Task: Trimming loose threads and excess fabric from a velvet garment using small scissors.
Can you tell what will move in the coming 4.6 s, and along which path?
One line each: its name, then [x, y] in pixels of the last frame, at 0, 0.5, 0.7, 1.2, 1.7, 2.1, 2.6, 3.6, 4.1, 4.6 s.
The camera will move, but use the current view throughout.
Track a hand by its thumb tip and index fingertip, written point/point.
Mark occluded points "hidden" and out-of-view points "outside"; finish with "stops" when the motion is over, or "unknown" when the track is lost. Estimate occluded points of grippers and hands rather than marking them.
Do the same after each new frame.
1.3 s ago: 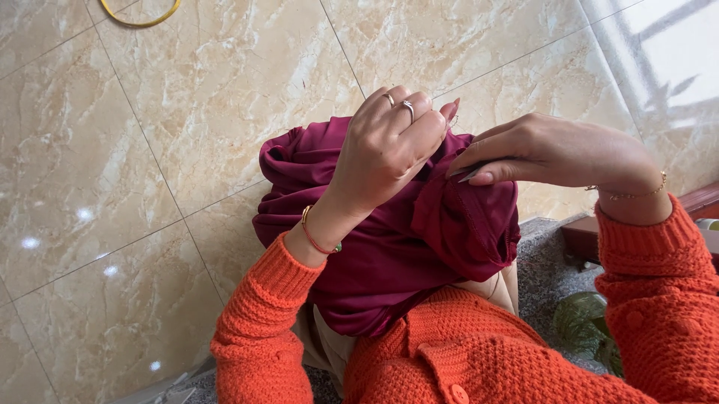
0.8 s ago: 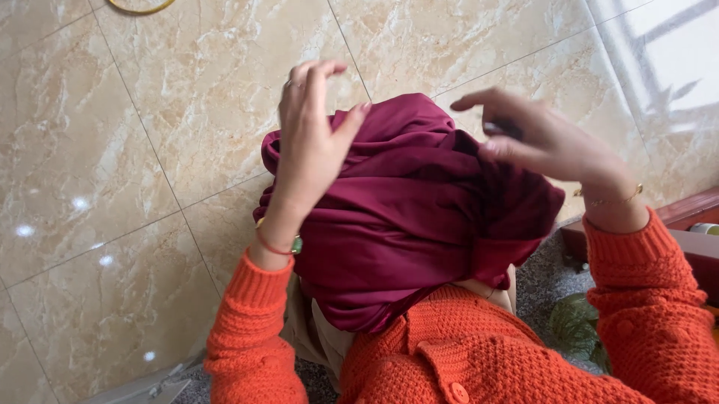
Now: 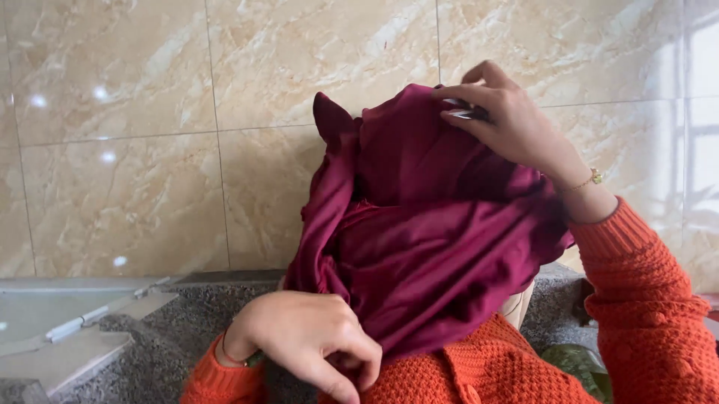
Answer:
burgundy velvet garment: [421, 224] [421, 216] [419, 219] [398, 249] [459, 209] [458, 204] [496, 197] [454, 198] [448, 191] [444, 190]
small thread scissors: [464, 110] [398, 207] [416, 231] [486, 205] [540, 198] [582, 192] outside [576, 105] [562, 112] [557, 109]
left hand: outside/[361, 393] [318, 220]/[317, 200] [339, 243]/[340, 227] [276, 294]/[284, 278] [481, 170]/[473, 152] [559, 195]/[558, 172] [475, 237]/[467, 229] [465, 108]/[461, 89] unknown
right hand: [444, 122]/[436, 95] [394, 221]/[377, 201] [401, 240]/[372, 208] [470, 237]/[448, 222] [675, 145]/[678, 156] [542, 190]/[543, 167] outside/[678, 231] [542, 97]/[540, 95] [528, 104]/[524, 103] [529, 104]/[525, 100]

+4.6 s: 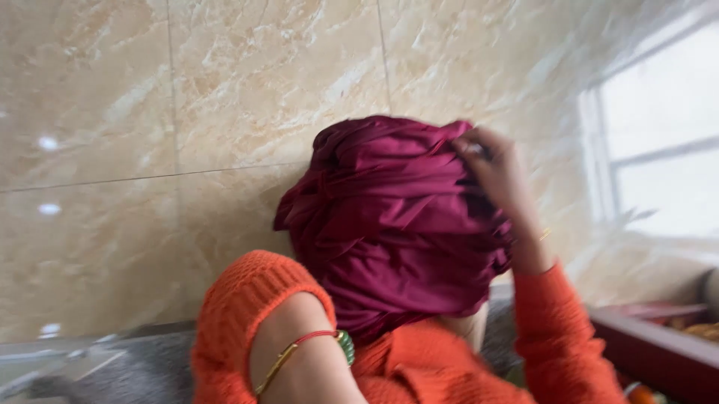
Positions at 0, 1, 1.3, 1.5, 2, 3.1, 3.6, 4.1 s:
burgundy velvet garment: [395, 222] [400, 223] [406, 213] [405, 225] [411, 223] [402, 226] stops
small thread scissors: [479, 149] [496, 163] [500, 165] [506, 168] [512, 165] [497, 162] [452, 228] [501, 191]
right hand: [457, 146]/[453, 143] [463, 169]/[469, 151] [474, 169]/[480, 148] [494, 171]/[482, 149] [476, 165]/[482, 145] [464, 155]/[473, 148] [422, 213]/[420, 203] [468, 182]/[470, 173]

